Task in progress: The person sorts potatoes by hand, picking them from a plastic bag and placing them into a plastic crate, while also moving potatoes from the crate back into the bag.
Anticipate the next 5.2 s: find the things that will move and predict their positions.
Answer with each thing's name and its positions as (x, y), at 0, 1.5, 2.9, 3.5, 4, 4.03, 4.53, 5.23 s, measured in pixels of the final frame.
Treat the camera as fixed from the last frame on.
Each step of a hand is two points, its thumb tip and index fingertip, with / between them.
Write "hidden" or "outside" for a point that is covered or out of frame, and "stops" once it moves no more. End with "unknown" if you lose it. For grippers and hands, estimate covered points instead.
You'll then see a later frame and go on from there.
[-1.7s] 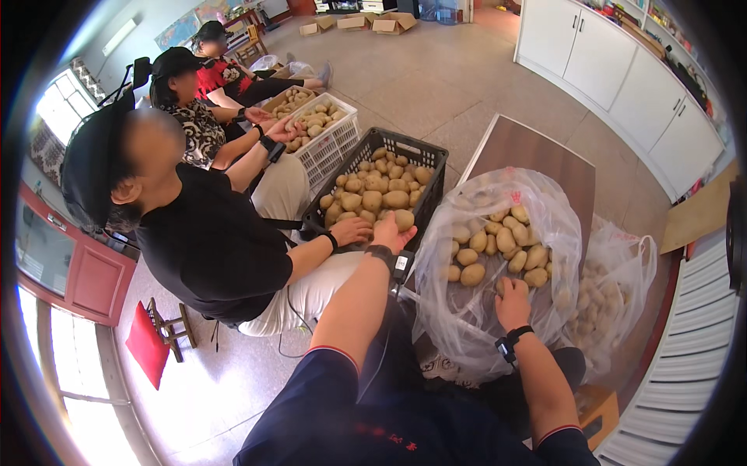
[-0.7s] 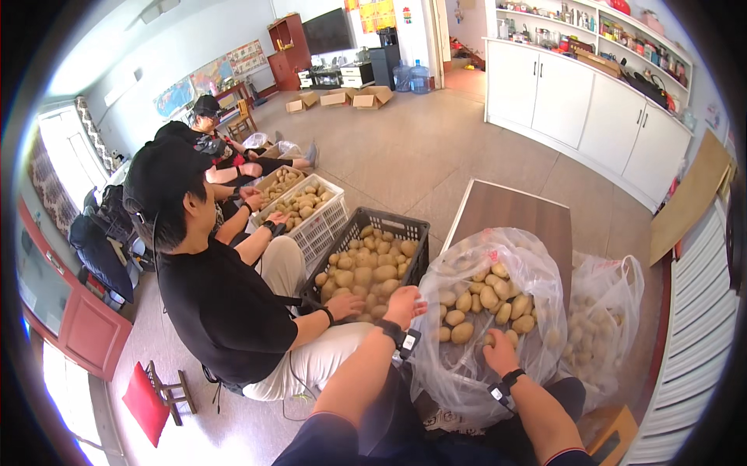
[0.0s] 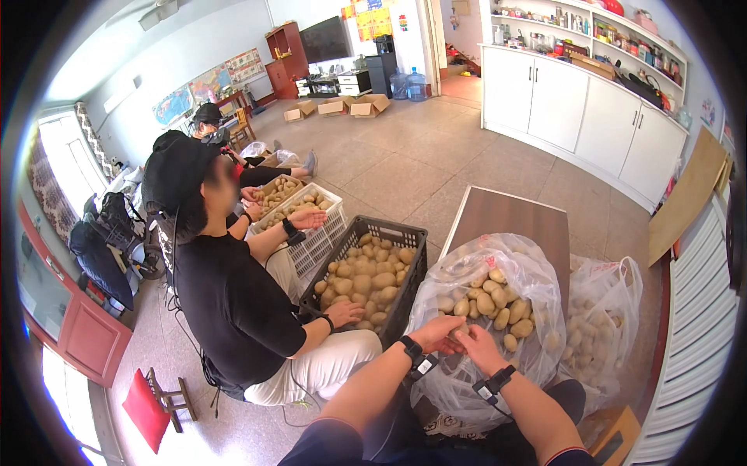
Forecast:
yellow potato: (460, 331) (389, 302) hidden hidden hidden hidden hidden hidden
yellow potato: hidden (512, 363) (460, 333) (424, 304) (378, 298) (376, 297) (350, 297) hidden
small oval potato: (510, 343) (510, 343) (510, 343) (510, 343) (510, 343) (510, 343) (488, 339) (496, 354)
left hand: (463, 315)/(466, 326) (380, 293)/(384, 293) (463, 316)/(466, 326) (418, 287)/(425, 295) (372, 288)/(379, 289) (371, 288)/(377, 289) (368, 296)/(366, 297) (393, 297)/(399, 291)
right hand: (459, 331)/(459, 331) (510, 368)/(512, 354) (467, 325)/(463, 333) (484, 351)/(484, 349) (516, 359)/(520, 348) (514, 357)/(518, 346) (500, 351)/(501, 334) (498, 356)/(500, 344)

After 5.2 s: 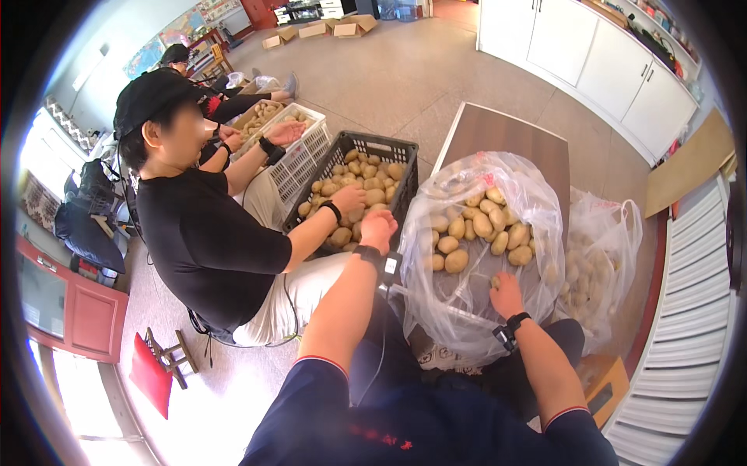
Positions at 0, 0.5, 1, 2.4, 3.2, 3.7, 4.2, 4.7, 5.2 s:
small oval potato: (495, 282) (461, 254) (438, 238) (371, 218) (346, 217) hidden hidden hidden hidden
large oval potato: (521, 255) (521, 255) (521, 255) (521, 255) (521, 255) (492, 281) (450, 290) (469, 282) (449, 254)
left hand: (383, 216)/(389, 209) (427, 225)/(429, 227) (428, 224)/(436, 227) (362, 212)/(367, 211) (346, 214)/(345, 211) (357, 214)/(360, 210) (364, 210)/(368, 214) (418, 215)/(420, 215) (448, 231)/(452, 239)
right hand: (495, 285)/(497, 271) (459, 258)/(455, 247) (446, 247)/(450, 244) (537, 250)/(546, 246) (491, 259)/(503, 245) (503, 280)/(512, 265) (463, 297)/(463, 275) (476, 285)/(480, 263) (468, 241)/(454, 258)

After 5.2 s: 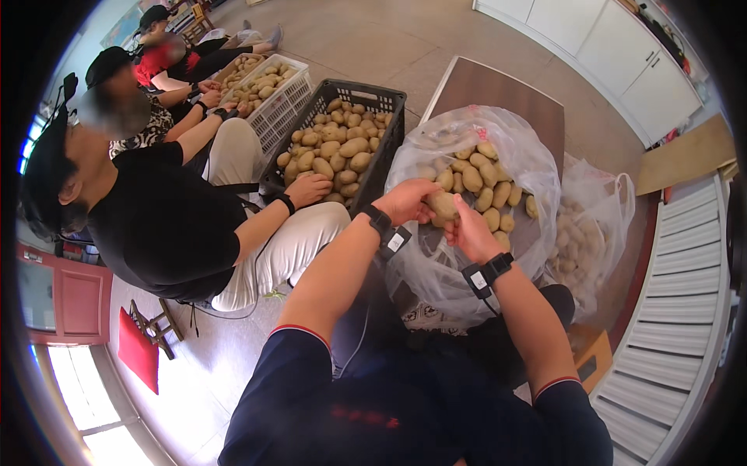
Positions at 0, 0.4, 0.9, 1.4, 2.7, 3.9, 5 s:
large oval potato: (442, 205) (439, 211) (373, 163) (339, 163) hidden hidden hidden
oval potato: (501, 240) (501, 240) (501, 240) (496, 242) (475, 225) (384, 166) (330, 176)
left hand: (438, 183)/(442, 192) (443, 191)/(443, 199) (365, 154)/(372, 154) (333, 155)/(337, 156) (392, 162)/(394, 164) (379, 153)/(388, 158) (340, 170)/(335, 174)
right hand: (459, 194)/(443, 211) (453, 199)/(447, 213) (470, 231)/(475, 221) (493, 250)/(499, 229) (475, 225)/(474, 214) (439, 224)/(438, 205) (455, 232)/(451, 221)

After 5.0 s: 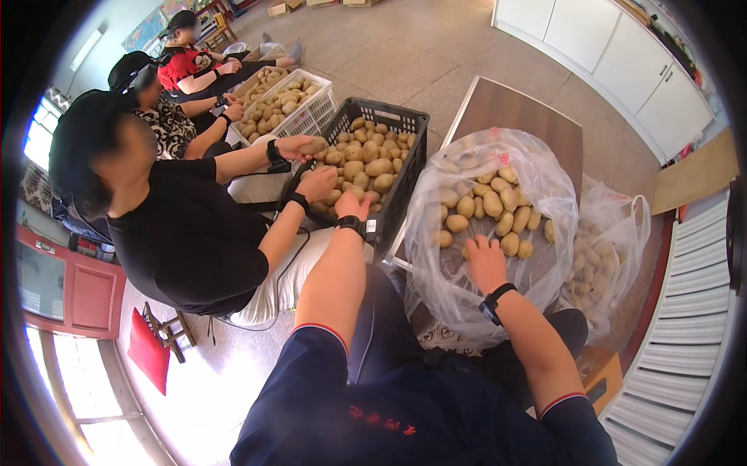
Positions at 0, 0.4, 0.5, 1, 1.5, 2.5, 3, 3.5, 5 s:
plump round potato: (468, 250) (473, 262) (477, 263) (478, 238) (449, 223) (373, 178) (380, 170) hidden hidden
small round potato: (456, 223) (456, 223) (456, 223) (456, 223) (463, 232) (473, 248) (480, 263) (485, 242) (368, 186)
left hand: (363, 188)/(358, 192) (360, 180)/(363, 182) (384, 178)/(386, 180) (435, 193)/(435, 197) (451, 201)/(454, 207) (368, 177)/(372, 172) (366, 172)/(366, 169) (423, 183)/(425, 184) (356, 175)/(365, 175)
right hand: (475, 254)/(471, 243) (475, 270)/(477, 256) (475, 268)/(481, 255) (472, 245)/(473, 234) (460, 222)/(461, 221) (477, 253)/(475, 243) (480, 272)/(480, 253) (482, 240)/(482, 238) (504, 254)/(510, 234)

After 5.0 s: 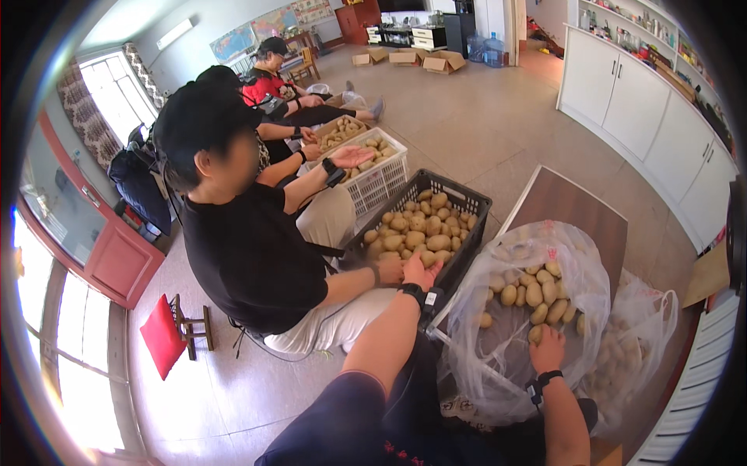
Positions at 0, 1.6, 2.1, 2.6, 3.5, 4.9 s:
yellow potato: (537, 334) (430, 269) hidden hidden hidden hidden
yellow potato: hidden (539, 347) (518, 342) (521, 348) (497, 312) hidden
small yellow potato: (555, 343) (555, 343) (555, 343) (555, 343) (555, 343) (527, 321)
left hand: (419, 246)/(426, 246) (429, 267)/(415, 262) (452, 262)/(454, 262) (464, 261)/(463, 261) (507, 295)/(509, 304) (468, 260)/(467, 260)
right hand: (536, 342)/(545, 325) (531, 349)/(539, 331) (541, 360)/(549, 342) (521, 352)/(525, 334) (512, 314)/(510, 316) (524, 320)/(525, 311)

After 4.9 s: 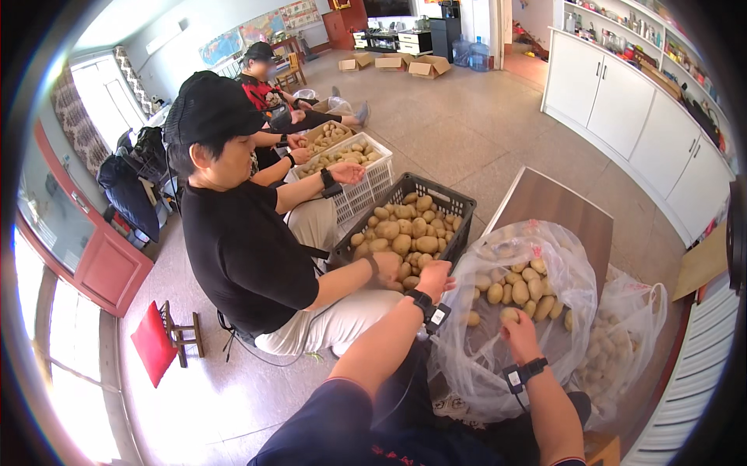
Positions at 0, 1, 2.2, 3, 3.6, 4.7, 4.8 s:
small yellow potato: (510, 316) (429, 264) hidden hidden hidden hidden hidden
oval potato: hidden hidden (531, 297) (520, 339) (502, 315) (439, 265) (443, 265)
left hand: (447, 259)/(447, 259) (429, 253)/(433, 253) (420, 263)/(414, 268) (447, 262)/(447, 261) (476, 278)/(475, 279) (442, 264)/(442, 257) (435, 265)/(437, 258)
right hand: (508, 316)/(508, 307) (507, 305)/(520, 286) (516, 314)/(517, 304) (510, 338)/(519, 325) (497, 311)/(500, 306) (520, 329)/(530, 311) (518, 335)/(528, 317)

